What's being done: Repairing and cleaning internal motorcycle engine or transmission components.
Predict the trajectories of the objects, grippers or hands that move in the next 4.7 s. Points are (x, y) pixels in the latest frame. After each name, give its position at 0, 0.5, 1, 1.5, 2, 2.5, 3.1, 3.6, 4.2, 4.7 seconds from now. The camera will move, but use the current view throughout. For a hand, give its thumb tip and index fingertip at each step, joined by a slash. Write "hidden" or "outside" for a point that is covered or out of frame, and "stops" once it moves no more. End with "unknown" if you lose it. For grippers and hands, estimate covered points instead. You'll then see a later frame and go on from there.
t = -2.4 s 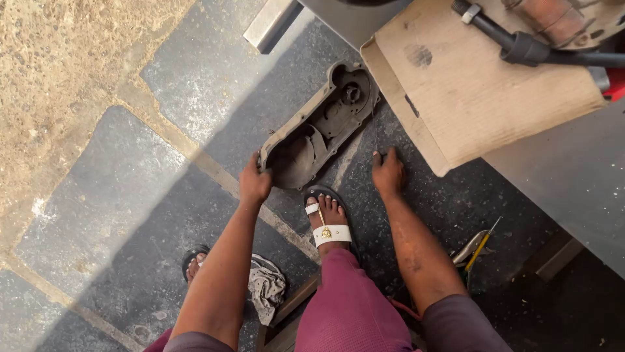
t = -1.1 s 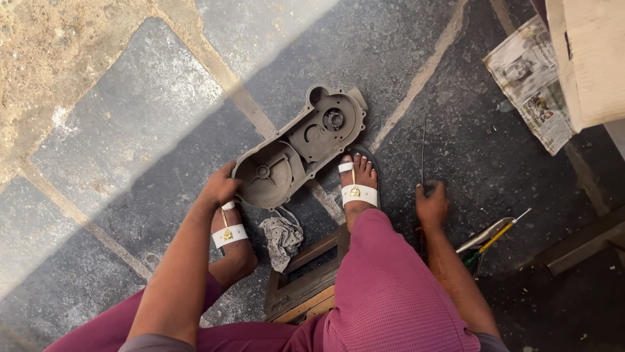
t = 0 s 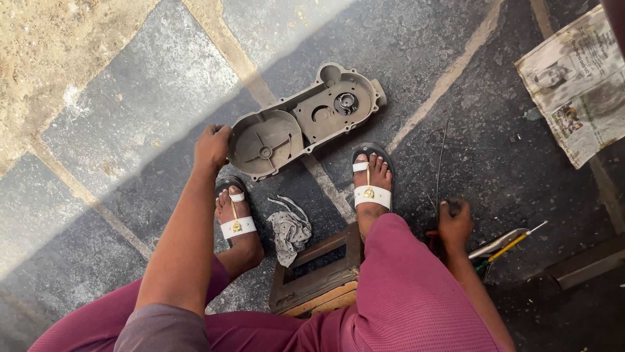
grey metal transmission cover: (303, 123) (278, 109) (294, 97) (294, 97) (294, 97) (293, 106) (268, 91) (281, 98) (281, 127) (281, 122)
green and yellow screwdriver: (505, 250) (505, 250) (505, 250) (511, 224) (517, 215) (333, 89) (410, 91) (391, 103) (318, 53) (243, 39)
white dotted rag: (289, 233) (289, 233) (302, 209) (311, 211) (256, 207) stops
left hand: (227, 132)/(225, 132) (301, 152)/(290, 142) (299, 220)/(291, 202) (304, 214)/(304, 198) (263, 147)/(246, 152) (255, 151)/(232, 136) (224, 130)/(204, 122) (235, 135)/(211, 128) (277, 117)/(261, 94) (289, 125)/(264, 91)
right hand: (444, 203)/(452, 200) (487, 212)/(486, 221) (404, 251)/(419, 243) (464, 236)/(483, 242) (525, 213)/(546, 216) (385, 104)/(408, 67) (433, 58)/(463, 27) (395, 104)/(395, 78) (357, 45)/(384, 7) (291, 39)/(293, 2)

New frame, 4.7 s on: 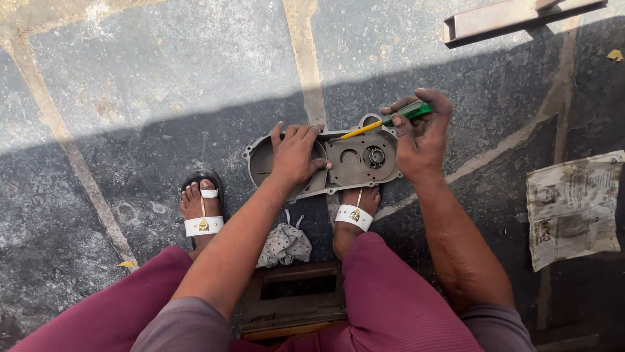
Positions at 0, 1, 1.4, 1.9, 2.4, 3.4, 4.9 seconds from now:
grey metal transmission cover: (324, 160) (327, 165) (324, 164) (329, 174) (323, 175) (328, 176) (345, 144)
green and yellow screwdriver: (379, 124) (359, 105) (359, 115) (342, 122) (318, 113) (333, 122) (505, 183)
left hand: (332, 167)/(320, 124) (333, 171)/(320, 130) (332, 171)/(320, 130) (333, 179)/(320, 140) (326, 143)/(327, 131) (313, 154)/(322, 140) (309, 166)/(312, 157)
right hand: (394, 118)/(417, 94) (359, 85)/(375, 52) (379, 74)/(360, 85) (355, 73)/(347, 93) (333, 75)/(317, 103) (322, 140)/(326, 122) (520, 180)/(520, 177)

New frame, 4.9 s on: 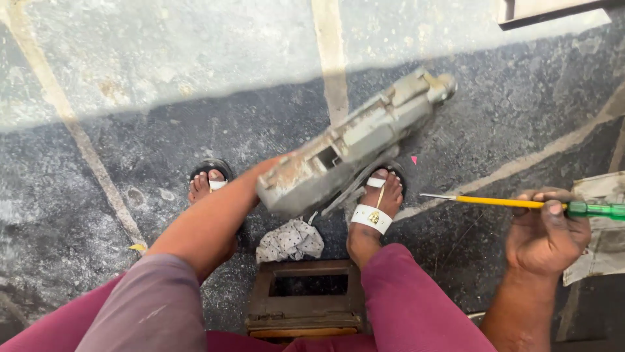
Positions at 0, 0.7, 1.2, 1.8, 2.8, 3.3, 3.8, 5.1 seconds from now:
grey metal transmission cover: (353, 144) (384, 185) (340, 156) (338, 157) (336, 160) (335, 171) (336, 166) (325, 164)
green and yellow screwdriver: (532, 204) (523, 205) (534, 213) (449, 127) (419, 131) (392, 115) (396, 104) (404, 106)
left hand: (313, 165)/(318, 155) (349, 185)/(347, 171) (307, 141)/(310, 131) (322, 142)/(316, 132) (323, 140)/(316, 131) (322, 148)/(312, 140) (323, 144)/(312, 131) (357, 141)/(365, 127)
right hand: (550, 203)/(551, 199) (537, 207)/(538, 208) (597, 213)/(590, 187) (466, 126)/(524, 120) (437, 134)/(456, 117) (415, 63)/(405, 75) (427, 59)/(418, 71) (396, 117)/(396, 103)

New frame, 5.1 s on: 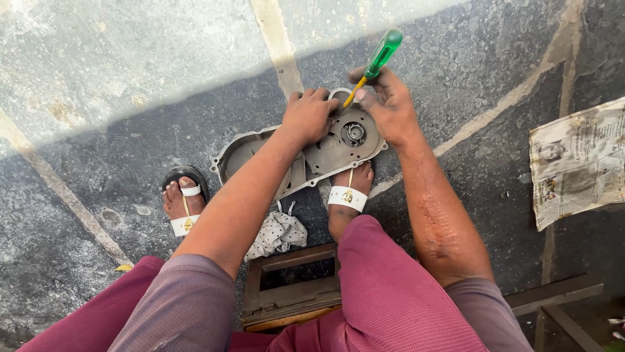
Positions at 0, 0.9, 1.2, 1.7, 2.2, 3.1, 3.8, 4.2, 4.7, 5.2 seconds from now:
green and yellow screwdriver: (365, 78) (420, 83) (423, 84) (421, 82) (388, 74) hidden (384, 109) (392, 89) (391, 83) (384, 90)
left hand: (329, 124)/(335, 108) (333, 97)/(326, 87) (292, 83)/(285, 78) (295, 83)/(286, 72) (376, 107)/(374, 103) (369, 108)/(371, 101) (366, 112)/(372, 102) (357, 113)/(368, 97) (371, 112)/(368, 100) (370, 116)/(362, 106)
right hand: (359, 91)/(357, 76) (407, 89)/(418, 75) (410, 90)/(420, 76) (408, 89)/(418, 76) (387, 76)/(389, 52) (418, 36)/(401, 59) (435, 42)/(414, 57) (414, 44)/(404, 63) (377, 97)/(384, 81) (370, 102)/(378, 84)

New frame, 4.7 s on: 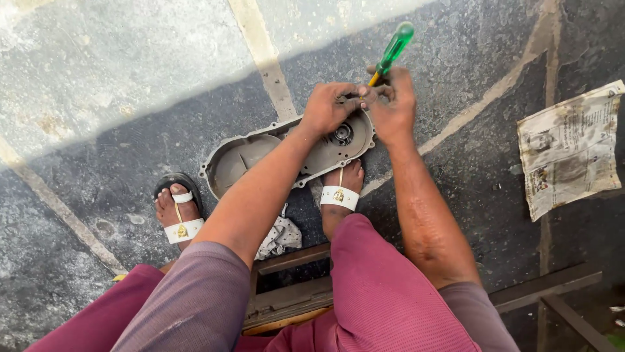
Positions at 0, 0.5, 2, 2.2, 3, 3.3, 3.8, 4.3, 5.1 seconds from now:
grey metal transmission cover: (289, 153) (291, 151) (287, 138) (287, 138) (287, 138) (287, 138) (286, 133) stops
green and yellow screwdriver: (379, 72) (373, 80) (424, 67) (426, 68) (434, 80) (422, 84) (424, 100) (404, 112) (364, 124)
left hand: (363, 103)/(360, 91) (362, 107)/(354, 97) (357, 109)/(344, 102) (355, 106)/(343, 101) (252, 67)/(244, 72) (320, 119)/(314, 112) (326, 160)/(331, 146) stops
right hand: (365, 87)/(373, 70) (358, 93)/(366, 74) (407, 76)/(418, 61) (411, 75)/(421, 61) (451, 70)/(452, 51) (424, 78)/(453, 48) (438, 104)/(507, 74) (412, 109)/(469, 84) (406, 114)/(396, 115)

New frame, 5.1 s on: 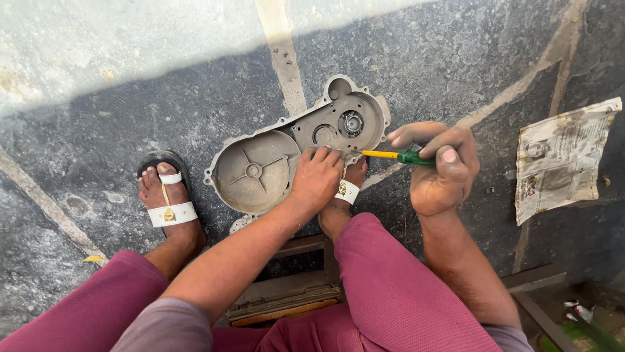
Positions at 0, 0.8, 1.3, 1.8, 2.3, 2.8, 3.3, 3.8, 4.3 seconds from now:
grey metal transmission cover: (297, 147) (294, 150) (297, 158) (295, 149) (296, 154) (297, 154) (303, 163) (303, 163) (290, 138)
green and yellow screwdriver: (398, 156) (380, 147) (379, 146) (378, 140) (380, 145) (396, 150) (446, 156) (447, 161) (445, 150)
left hand: (335, 174)/(338, 163) (333, 175)/(336, 169) (336, 179)/(340, 169) (332, 170)/(336, 162) (339, 178)/(336, 159) (345, 158)/(345, 152) (330, 123)/(327, 115) (292, 119)/(274, 118) (271, 118)/(275, 107)
right hand: (449, 153)/(432, 149) (411, 120)/(398, 133) (402, 120)/(390, 129) (369, 143)/(383, 111) (373, 156)/(376, 133) (385, 158)/(387, 141) (428, 161)/(438, 145) (444, 163)/(457, 139) (462, 148)/(506, 122)

